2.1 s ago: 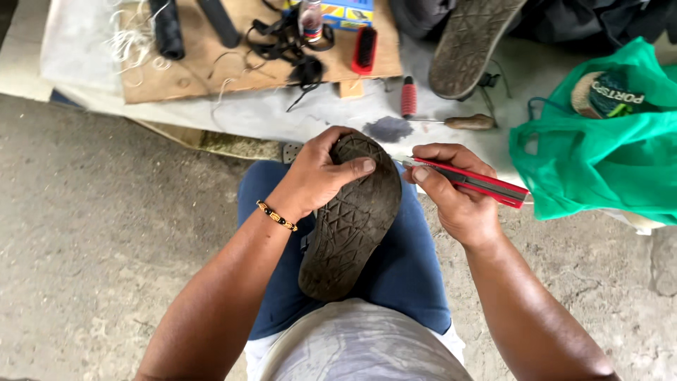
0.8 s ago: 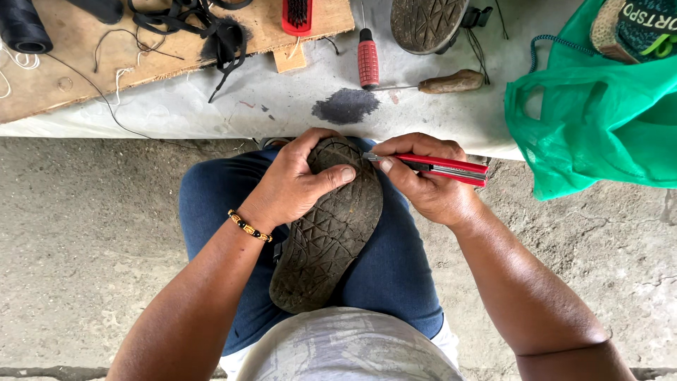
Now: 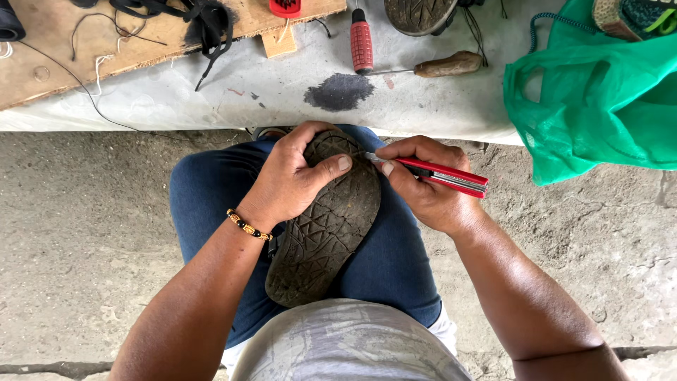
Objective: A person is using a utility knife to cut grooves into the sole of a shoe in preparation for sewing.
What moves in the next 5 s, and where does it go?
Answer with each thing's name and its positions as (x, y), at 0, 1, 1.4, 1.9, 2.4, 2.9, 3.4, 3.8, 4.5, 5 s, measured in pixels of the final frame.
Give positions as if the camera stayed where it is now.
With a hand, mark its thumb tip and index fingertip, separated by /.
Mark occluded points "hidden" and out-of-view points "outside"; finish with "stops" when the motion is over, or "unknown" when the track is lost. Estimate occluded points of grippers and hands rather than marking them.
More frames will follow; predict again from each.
dark sandal with patterned sole: (329, 217) (323, 195) (323, 210) (326, 208) (328, 209) (322, 206) (326, 215) (327, 213) (330, 219) (332, 223)
red utility knife: (429, 174) (427, 121) (414, 144) (416, 152) (422, 177) (425, 180) (416, 165) (410, 167) (417, 205) (415, 229)
left hand: (349, 153)/(342, 130) (309, 115)/(292, 89) (322, 142)/(298, 110) (328, 138)/(304, 108) (328, 141)/(306, 112) (310, 130)/(284, 106) (298, 141)/(266, 118) (298, 139)/(267, 119) (301, 146)/(272, 126) (306, 149)/(276, 128)
right hand: (386, 159)/(380, 149) (367, 117)/(359, 105) (363, 139)/(358, 127) (372, 145)/(365, 132) (385, 159)/(377, 149) (380, 167)/(376, 153) (365, 156)/(361, 142) (362, 153)/(357, 142) (377, 183)/(372, 172) (381, 202)/(374, 193)

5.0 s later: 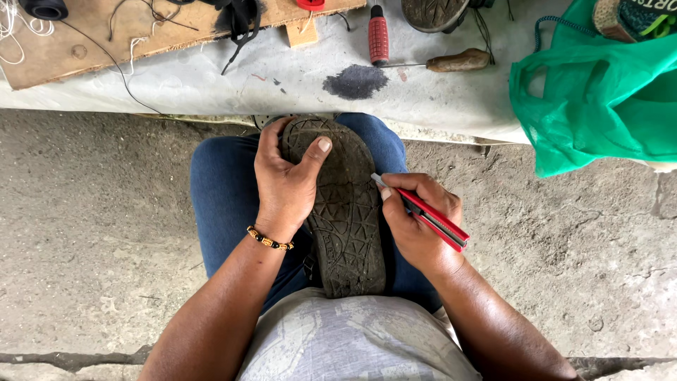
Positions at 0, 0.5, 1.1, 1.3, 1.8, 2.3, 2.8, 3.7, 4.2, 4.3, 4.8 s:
dark sandal with patterned sole: (343, 206) (332, 196) (271, 266) (285, 249) (327, 197) (329, 192) (329, 191) (331, 188) (332, 187) (333, 186) (326, 191)
red utility knife: (423, 212) (461, 199) (321, 223) (315, 219) (373, 222) (377, 235) (373, 251) (378, 260) (387, 270) (389, 270) (391, 232)
left hand: (322, 133)/(293, 114) (301, 127)/(282, 108) (231, 285)/(245, 274) (248, 260)/(258, 250) (300, 224)/(323, 208) (315, 227)/(333, 217) (321, 230)/(334, 223) (319, 228)/(332, 220) (319, 227)/(329, 218) (318, 227)/(330, 217) (334, 233)/(323, 211)
right hand: (392, 185)/(385, 176) (416, 173)/(411, 162) (274, 230)/(265, 217) (265, 226)/(257, 213) (329, 222)/(326, 208) (334, 225)/(335, 215) (335, 237)/(331, 231) (337, 250)/(334, 242) (345, 259)/(343, 256) (346, 260)/(345, 257) (349, 226)/(344, 218)

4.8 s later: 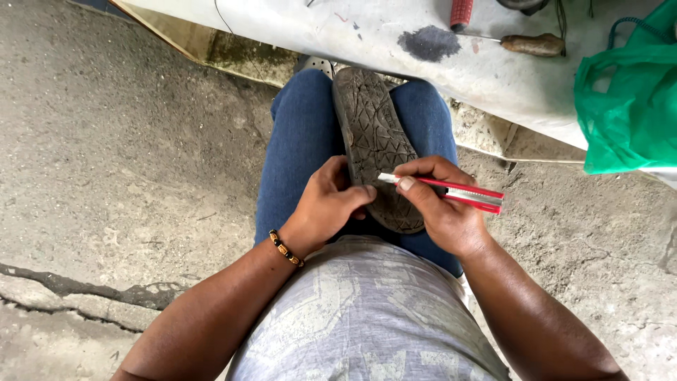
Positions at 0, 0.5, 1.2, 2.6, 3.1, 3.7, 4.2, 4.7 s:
red utility knife: (443, 190) (444, 189) (421, 183) (422, 212) (450, 201) (421, 201) (437, 205) (427, 206)
left hand: (378, 187)/(367, 169) (345, 141)/(367, 165) (344, 164)/(353, 166) (347, 172)/(360, 188) (343, 166)/(358, 184) (342, 164)/(357, 179) stops
right hand: (402, 177)/(397, 169) (402, 175)/(397, 167) (380, 174)/(382, 165) (383, 199)/(384, 192) (406, 190)/(404, 183) (380, 190)/(381, 182) (393, 199)/(395, 194) (387, 193)/(388, 185)

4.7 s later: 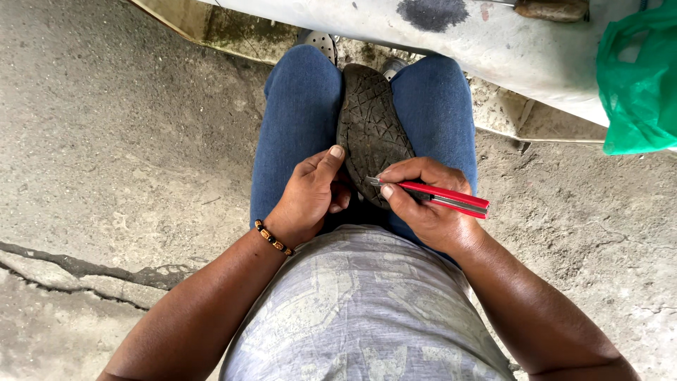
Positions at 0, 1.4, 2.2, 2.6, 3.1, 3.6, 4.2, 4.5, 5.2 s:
red utility knife: (431, 196) (430, 206) (441, 214) (445, 205) (431, 193) (429, 205) (438, 213) (442, 197) (455, 179)
left hand: (340, 149)/(355, 164) (341, 152)/(355, 169) (341, 154)/(355, 173) (339, 152)/(354, 169) (339, 150)/(358, 165) (341, 153)/(357, 166) (341, 156)/(356, 171) (340, 150)/(356, 172) (377, 183)/(367, 181)
right hand: (387, 183)/(389, 174) (386, 193)/(388, 185) (393, 204)/(394, 200) (397, 203)/(399, 197) (385, 184)/(388, 173) (384, 192)/(388, 185) (392, 203)/(393, 199) (395, 194)/(396, 186) (411, 179)/(407, 168)

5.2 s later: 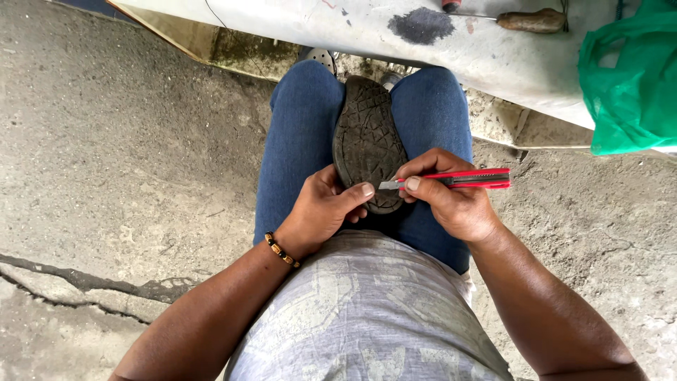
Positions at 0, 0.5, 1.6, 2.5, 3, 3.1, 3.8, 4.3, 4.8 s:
dark sandal with patterned sole: (368, 143) (362, 141) (377, 115) (393, 115) (391, 121) (391, 122) (383, 117) (377, 120) (392, 126)
red utility knife: (449, 181) (454, 181) (509, 33) (529, 77) (526, 103) (525, 107) (550, 104) (539, 114) (538, 91)
left hand: (375, 187)/(365, 186) (367, 186)/(359, 173) outside/(391, 12) (426, 18)/(414, 47) (425, 26)/(417, 53) (425, 27)/(417, 53) (406, 12)/(411, 37) (401, 53)/(400, 47) (406, 31)/(413, 46)
right hand: (407, 182)/(402, 172) (411, 183)/(405, 173) (439, 23)/(448, 6) (462, 60)/(471, 48) (467, 84)/(476, 73) (465, 87)/(476, 79) (502, 82)/(503, 74) (491, 96)/(492, 87) (467, 72)/(479, 57)

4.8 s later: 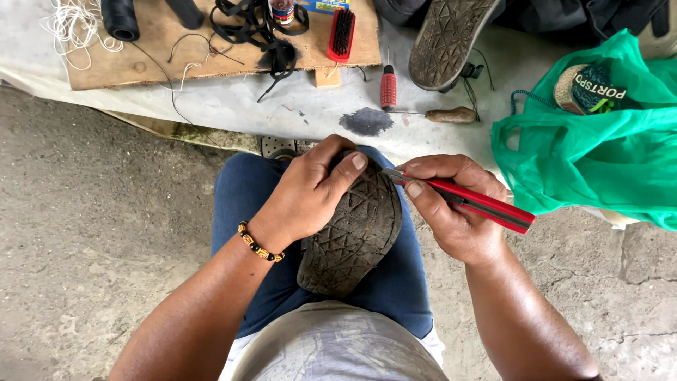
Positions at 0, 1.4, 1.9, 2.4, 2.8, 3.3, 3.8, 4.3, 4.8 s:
dark sandal with patterned sole: (351, 222) (354, 223) (352, 225) (355, 227) (328, 204) (322, 228) (319, 230) stops
red utility knife: (462, 198) (461, 204) (443, 228) (464, 214) (515, 208) (417, 217) (395, 208) (388, 210) (396, 232)
left hand: (355, 150)/(362, 154) (353, 150)/(362, 160) (353, 152)/(362, 162) (356, 157)/(363, 164) (295, 117)/(292, 140) (300, 184)/(289, 176) (290, 189)/(277, 187) (289, 192)/(277, 186) (296, 204)/(282, 188)
right hand: (407, 182)/(415, 170) (409, 186)/(416, 177) (400, 193)/(397, 189) (414, 193)/(415, 186) (460, 187)/(445, 176) (374, 208)/(373, 199) (358, 196)/(358, 189) (354, 199)/(352, 190) (362, 215)/(361, 207)

